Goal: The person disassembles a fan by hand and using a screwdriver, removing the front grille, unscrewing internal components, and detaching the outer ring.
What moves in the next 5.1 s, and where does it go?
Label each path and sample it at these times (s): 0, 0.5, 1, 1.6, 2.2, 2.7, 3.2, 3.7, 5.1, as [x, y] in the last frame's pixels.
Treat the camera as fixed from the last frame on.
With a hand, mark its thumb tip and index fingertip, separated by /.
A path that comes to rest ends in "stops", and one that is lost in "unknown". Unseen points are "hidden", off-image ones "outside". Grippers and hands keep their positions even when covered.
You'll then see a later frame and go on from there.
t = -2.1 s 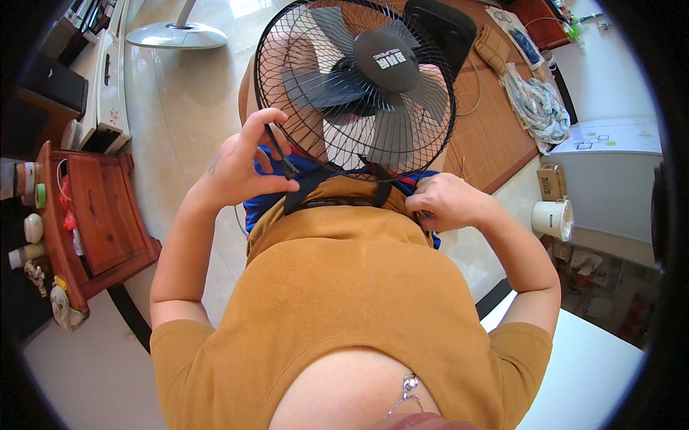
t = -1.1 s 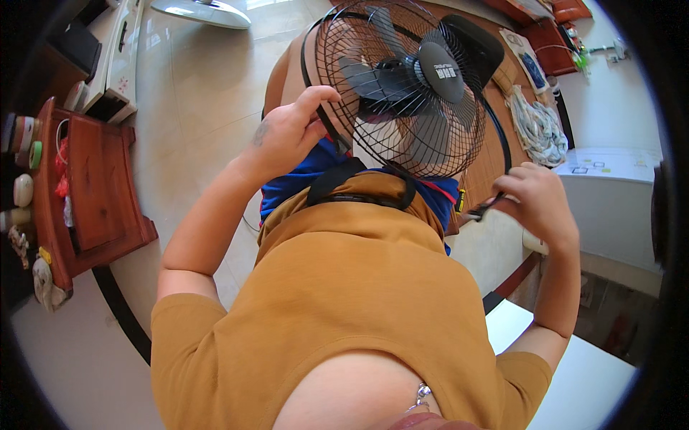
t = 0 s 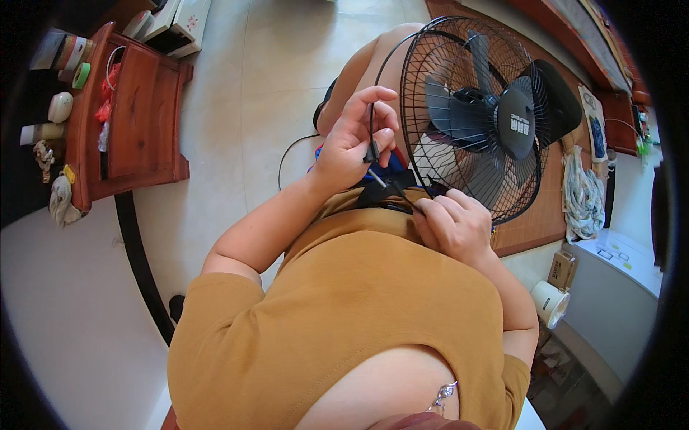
black outer grille ring: [396, 46] [401, 44] [449, 32] [458, 31] [460, 30] [469, 30] [483, 36] [491, 44] [482, 55]
left hand: [391, 134]/[393, 94] [394, 132]/[401, 105] [424, 125]/[433, 113] [453, 196]/[480, 149] [442, 191]/[488, 157] [453, 172]/[477, 161] [447, 167]/[471, 158] [448, 171]/[472, 158] [424, 179]/[447, 166]
right hand: [418, 213]/[422, 208] [427, 210]/[429, 199] [463, 199]/[448, 163] [461, 185]/[474, 152] [459, 192]/[470, 179] [475, 187]/[484, 177] [470, 188]/[482, 185] [468, 186]/[480, 183] [542, 117]/[529, 119]

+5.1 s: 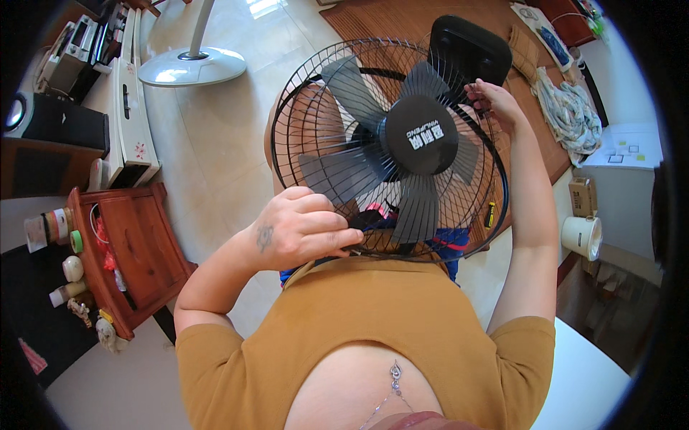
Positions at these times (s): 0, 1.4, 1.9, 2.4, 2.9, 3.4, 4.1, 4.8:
black outer grille ring: [368, 71] [347, 41] [339, 36] [359, 36] [392, 37] [413, 46] [381, 38] [385, 41]
left hand: [342, 252]/[355, 235] [317, 245]/[334, 235] [314, 243]/[333, 232] [323, 248]/[339, 239] [318, 254]/[334, 244] [324, 262]/[335, 248] [332, 264]/[345, 250] [320, 37]/[326, 53]
right hand: [475, 80]/[466, 88] [456, 63]/[438, 62] [457, 60]/[438, 55] [455, 64]/[440, 58] [463, 73]/[445, 61] [473, 89]/[460, 76] [468, 80]/[453, 69] [461, 78]/[448, 66]

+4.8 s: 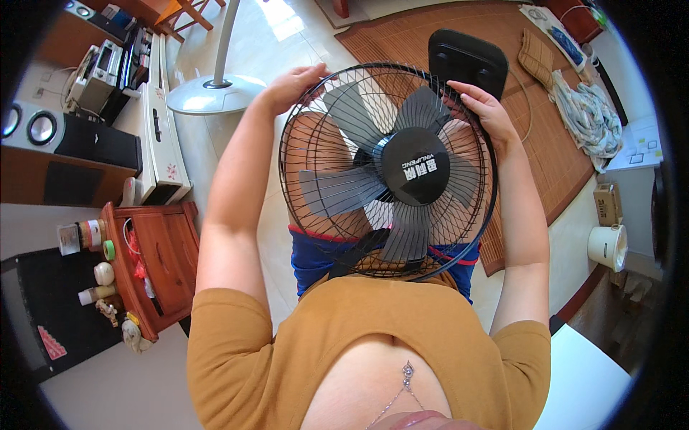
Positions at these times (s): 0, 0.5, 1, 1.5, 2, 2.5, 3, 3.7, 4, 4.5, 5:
black outer grille ring: [385, 64] [390, 62] [382, 57] [377, 56] [384, 59] [396, 60] [370, 63] [366, 40] [371, 45] stops
left hand: [324, 67]/[333, 81] [298, 101]/[308, 107] [292, 102]/[307, 110] [291, 96]/[307, 109] [313, 132]/[297, 107] [280, 111]/[287, 104] [287, 139]/[287, 109] [280, 129]/[284, 108] stops
right hand: [464, 93]/[450, 82] [473, 116]/[465, 103] [467, 99]/[457, 92] [465, 98]/[456, 92] [477, 112]/[466, 100] [475, 108]/[468, 100] [487, 128]/[479, 116] [485, 126]/[486, 105] [484, 131]/[483, 111] [483, 126]/[483, 107] [484, 125]/[483, 105]

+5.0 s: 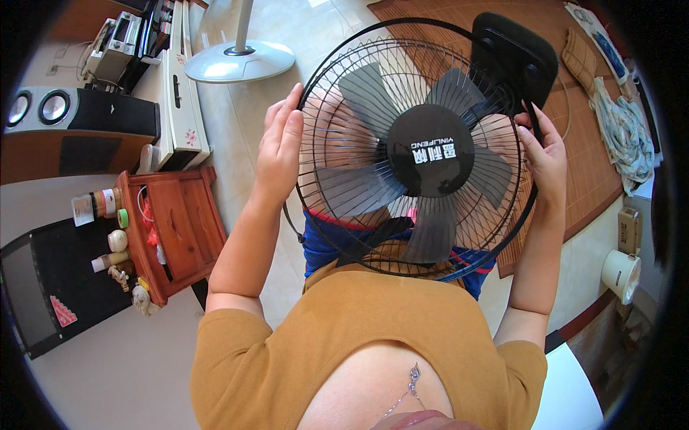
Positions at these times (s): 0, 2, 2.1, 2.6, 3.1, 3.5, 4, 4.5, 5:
black outer grille ring: [409, 19] [427, 21] [427, 22] [437, 25] [405, 20] [414, 22] [394, 19] stops
left hand: [296, 110]/[302, 90] [297, 109]/[295, 83] [298, 108]/[295, 83] [297, 108]/[297, 83] [283, 116]/[292, 90] stops
right hand: [523, 127]/[525, 104] [517, 120]/[513, 102] [516, 119]/[511, 102] [515, 117]/[512, 100] [513, 145]/[524, 119] [520, 142]/[531, 119] [518, 135]/[528, 112] [522, 134]/[529, 112] [527, 133]/[533, 113]

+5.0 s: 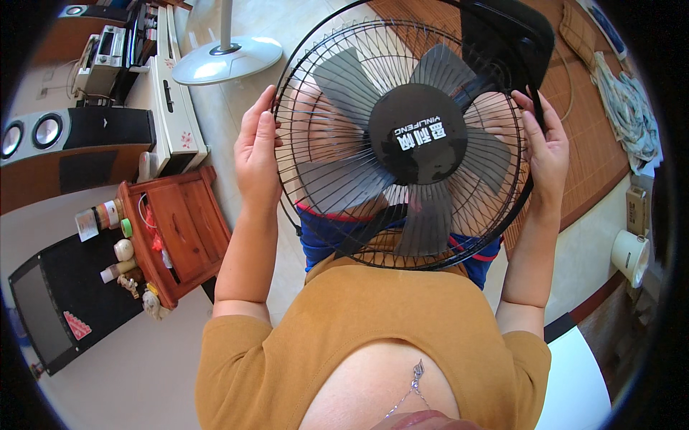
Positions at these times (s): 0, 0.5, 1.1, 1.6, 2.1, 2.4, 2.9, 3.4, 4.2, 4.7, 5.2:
black outer grille ring: [362, 2] [406, 0] [393, 21] [393, 21] [375, 22] [380, 22] [397, 22] [410, 22] [428, 29] [429, 26] [422, 24]
left hand: [265, 112]/[272, 91] [269, 98]/[278, 83] [269, 102]/[275, 87] [287, 143]/[268, 111] [293, 151]/[271, 122] [297, 156]/[274, 124] [309, 183]/[266, 125] [309, 185]/[266, 124] [310, 190]/[266, 122] [306, 179]/[267, 118] [306, 180]/[275, 119]
right hand: [526, 112]/[531, 90] [529, 97]/[519, 77] [522, 93]/[514, 75] [523, 120]/[515, 100] [525, 137]/[517, 117] [525, 136]/[519, 115] [517, 173]/[525, 125] [510, 179]/[523, 125] [515, 178]/[527, 121] [515, 164]/[531, 121] [512, 167]/[525, 124]

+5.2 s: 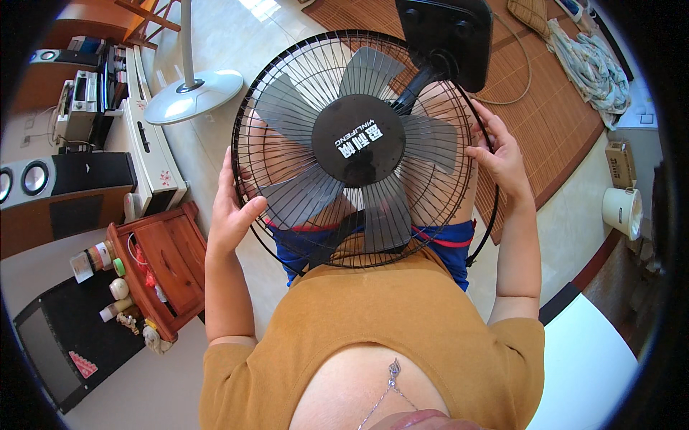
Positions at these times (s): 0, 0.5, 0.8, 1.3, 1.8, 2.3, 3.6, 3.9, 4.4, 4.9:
black electric fan with wire grille: [358, 142] [358, 143] [359, 143] [353, 143] [354, 142] [354, 145] [350, 148] [338, 150] stops
black outer grille ring: [347, 32] [344, 34] [321, 37] [309, 41] [307, 40] [312, 39] [378, 37] [389, 41] [392, 42] [385, 39]
left hand: [265, 196]/[234, 146] [265, 195]/[231, 146] [266, 191]/[234, 144] [260, 189]/[231, 149] [261, 192]/[231, 149] [260, 193]/[231, 149] [247, 196]/[222, 153] stops
right hand: [465, 148]/[472, 103] [466, 155]/[469, 112] [473, 156]/[474, 114] [468, 154]/[471, 112] [467, 154]/[471, 114] [468, 159]/[472, 116] [472, 148]/[469, 123] [474, 148]/[468, 125] [478, 142]/[472, 119] [479, 135]/[470, 113]

